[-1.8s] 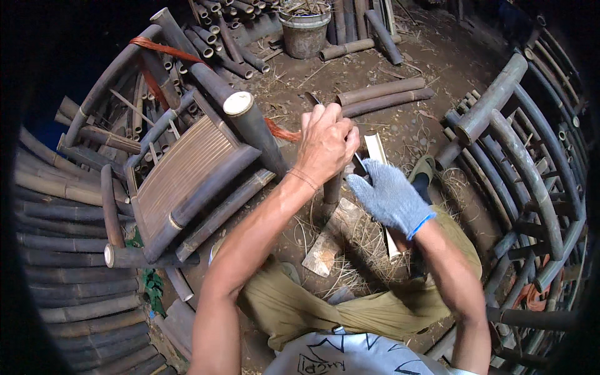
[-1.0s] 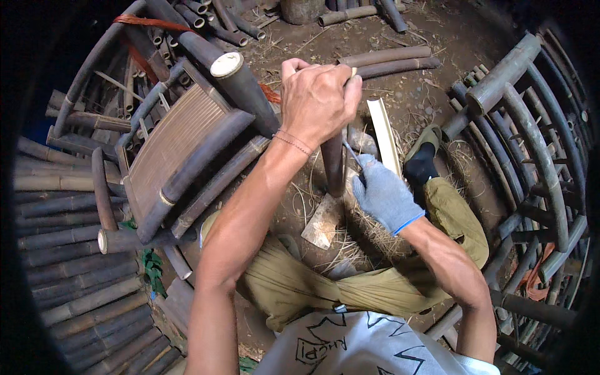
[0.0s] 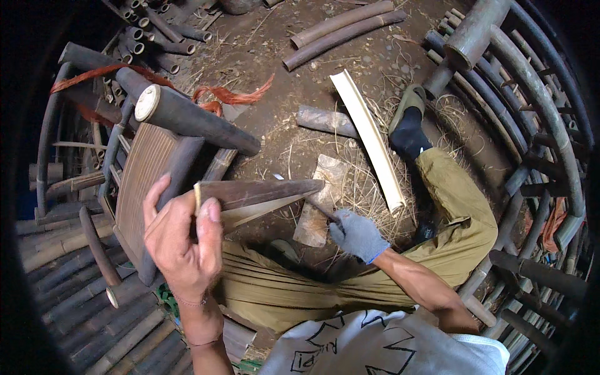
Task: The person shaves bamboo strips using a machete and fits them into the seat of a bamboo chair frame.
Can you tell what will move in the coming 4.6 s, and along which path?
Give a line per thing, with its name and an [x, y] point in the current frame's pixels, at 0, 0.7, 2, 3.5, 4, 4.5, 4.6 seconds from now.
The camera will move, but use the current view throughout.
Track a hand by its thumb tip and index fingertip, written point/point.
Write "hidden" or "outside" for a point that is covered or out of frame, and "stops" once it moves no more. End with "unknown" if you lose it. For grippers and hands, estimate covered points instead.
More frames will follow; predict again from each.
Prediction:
machete: [315, 204] hidden [281, 186] [299, 162] [312, 201] [323, 203] [333, 202]
thin bamboo strip: [261, 191] [209, 140] [274, 185] [278, 156] [265, 193] [264, 173] [230, 166]
thin bamboo strip: hidden hidden hidden hidden [261, 191] [254, 193] [242, 184]
wide split bamboo piece: [258, 211] [224, 188] hidden hidden [245, 211] stops
left hand: [203, 201]/[203, 192] [139, 127]/[145, 111] [272, 189]/[265, 173] [277, 105]/[266, 110] [230, 185]/[213, 194] [197, 172]/[193, 173] [130, 153]/[136, 142]
right hand: [336, 226]/[342, 223] [343, 236]/[351, 230] [312, 255]/[319, 217] [310, 192]/[326, 192] [329, 233]/[340, 227] [344, 232]/[352, 226] [353, 231]/[363, 228]

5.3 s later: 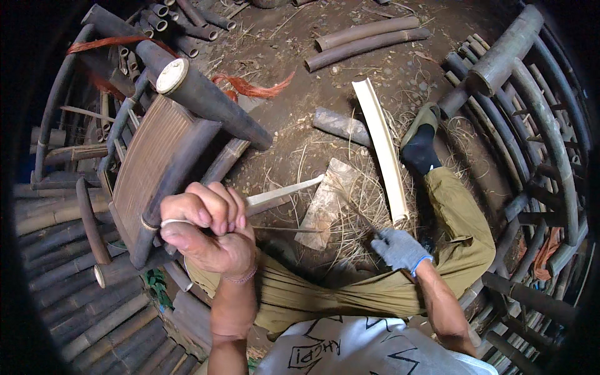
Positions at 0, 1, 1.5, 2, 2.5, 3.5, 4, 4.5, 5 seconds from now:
machete: [358, 212] [326, 196] [336, 195] [392, 142] [313, 178] [410, 84] [309, 188] [353, 106] [296, 208]
thin bamboo strip: [262, 199] [286, 192] [296, 191] [311, 101] [293, 151] [306, 207] [306, 171] [314, 204] [291, 170]
left hand: [158, 240]/[201, 215] [219, 247]/[244, 229] [234, 235]/[252, 218] [323, 170]/[322, 160] [294, 224]/[302, 213] [278, 305]/[283, 284] [297, 250]/[309, 229] [282, 295]/[285, 267] [269, 232]/[291, 207]
right hand: [373, 244]/[376, 239] [340, 213]/[346, 216] [347, 210]/[351, 214] [393, 188]/[403, 171] [334, 206]/[349, 182] [414, 122]/[423, 131] [327, 217]/[347, 202] [369, 139]/[387, 136] [321, 229]/[344, 207]

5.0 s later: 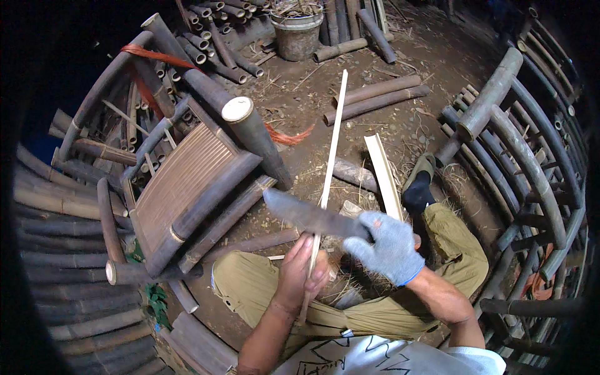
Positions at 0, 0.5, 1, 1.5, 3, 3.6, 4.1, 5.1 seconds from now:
machete: [328, 223] [368, 159] [409, 147] [348, 192] [287, 244] [327, 161] [334, 158] [346, 154]
thin bamboo strip: [324, 197] [341, 234] [307, 240] [341, 216] [286, 202] [313, 240] [314, 248] [320, 231]
left hand: [305, 242]/[320, 226] [307, 290]/[317, 276] [282, 309]/[296, 295] [323, 263]/[331, 248] [286, 265]/[289, 252] [296, 320]/[295, 303] [283, 327]/[283, 311] [297, 315]/[296, 294]
right hand: [347, 238]/[363, 224] [377, 184]/[391, 179] [409, 165]/[414, 169] [359, 213]/[375, 203] [306, 254]/[324, 236] [338, 186]/[355, 182] [369, 161]/[377, 164] [358, 178]/[372, 172]

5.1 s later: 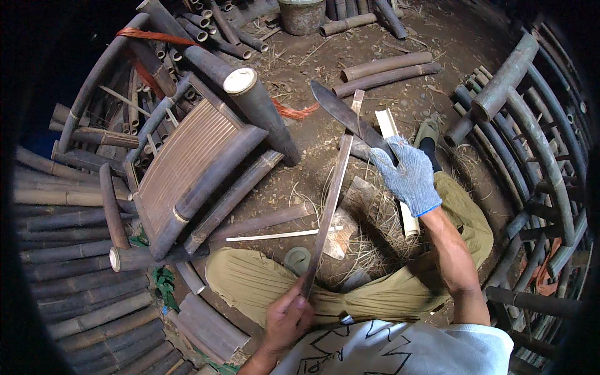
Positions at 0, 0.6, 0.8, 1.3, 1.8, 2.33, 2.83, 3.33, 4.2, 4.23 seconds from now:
machete: [358, 127] [403, 98] [308, 205] [338, 159] [401, 107] [325, 194] [428, 102] [350, 194] [341, 195] [341, 195]
thin bamboo strip: [329, 208] [316, 211] [309, 188] [328, 214] [309, 238] [336, 194] [345, 235] [127, 191] [148, 150] [147, 147]
left hand: [303, 297]/[302, 274] [288, 300]/[293, 281] [289, 250]/[309, 241] [299, 282]/[312, 263] [283, 307]/[300, 296] [317, 254]/[325, 238] [284, 321]/[297, 309] [146, 160]/[144, 162] [180, 115]/[181, 115] [180, 114]/[182, 115]
right hand: [370, 153]/[385, 147] [388, 125]/[394, 123] [334, 218]/[352, 202] [356, 177]/[373, 166] [408, 138]/[414, 144] [344, 215]/[364, 200] [427, 127]/[426, 135] [368, 202]/[375, 189] [234, 63]/[243, 53] [233, 64]/[243, 53]

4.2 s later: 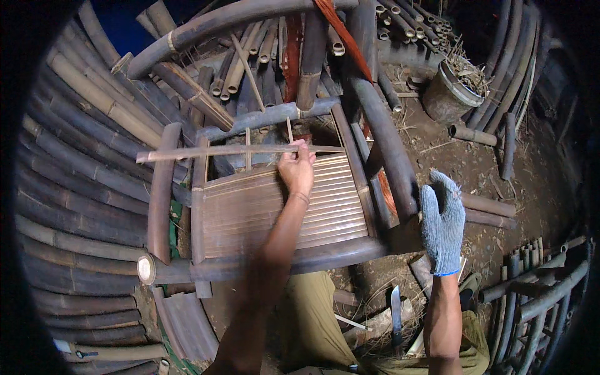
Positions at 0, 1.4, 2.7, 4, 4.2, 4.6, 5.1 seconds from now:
thin bamboo strip: [239, 149] [259, 159] [261, 168] [265, 165] [274, 166] [270, 167] [247, 169]
left hand: [300, 144]/[301, 143] [246, 157]/[237, 163] [244, 165]/[243, 171] [263, 168]/[260, 170] [274, 169]/[270, 171] [277, 169]/[276, 167] [289, 194]/[274, 169]
right hand: [426, 189]/[434, 176] [297, 157]/[308, 143] [302, 149]/[310, 153] [305, 159]/[306, 151] [279, 172]/[291, 155] [287, 202]/[299, 171] [298, 159]/[309, 163]

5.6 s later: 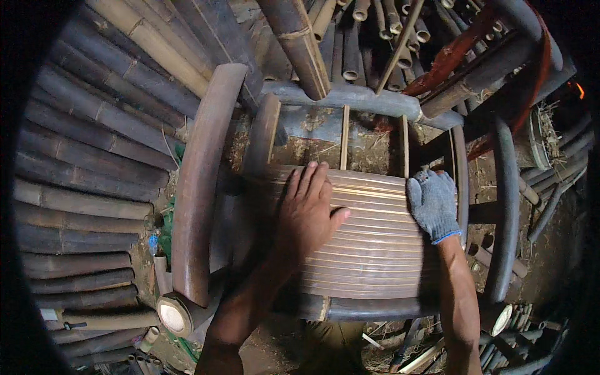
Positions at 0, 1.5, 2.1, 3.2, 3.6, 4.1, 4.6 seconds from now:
machete: [407, 342] [407, 339] [431, 352] [402, 351] [409, 356] [487, 355] outside
thin bamboo strip: [370, 340] [352, 320] outside outside outside outside outside
left hand: [344, 206]/[326, 168] [328, 305]/[333, 297] [383, 368]/[380, 362] [392, 372]/[389, 370] outside/[379, 373] outside outside
right hand: [412, 180]/[418, 185] [389, 354]/[401, 348] [402, 357]/[406, 353] [382, 354]/[380, 354] [393, 351]/[384, 354] [464, 357]/[462, 350] outside

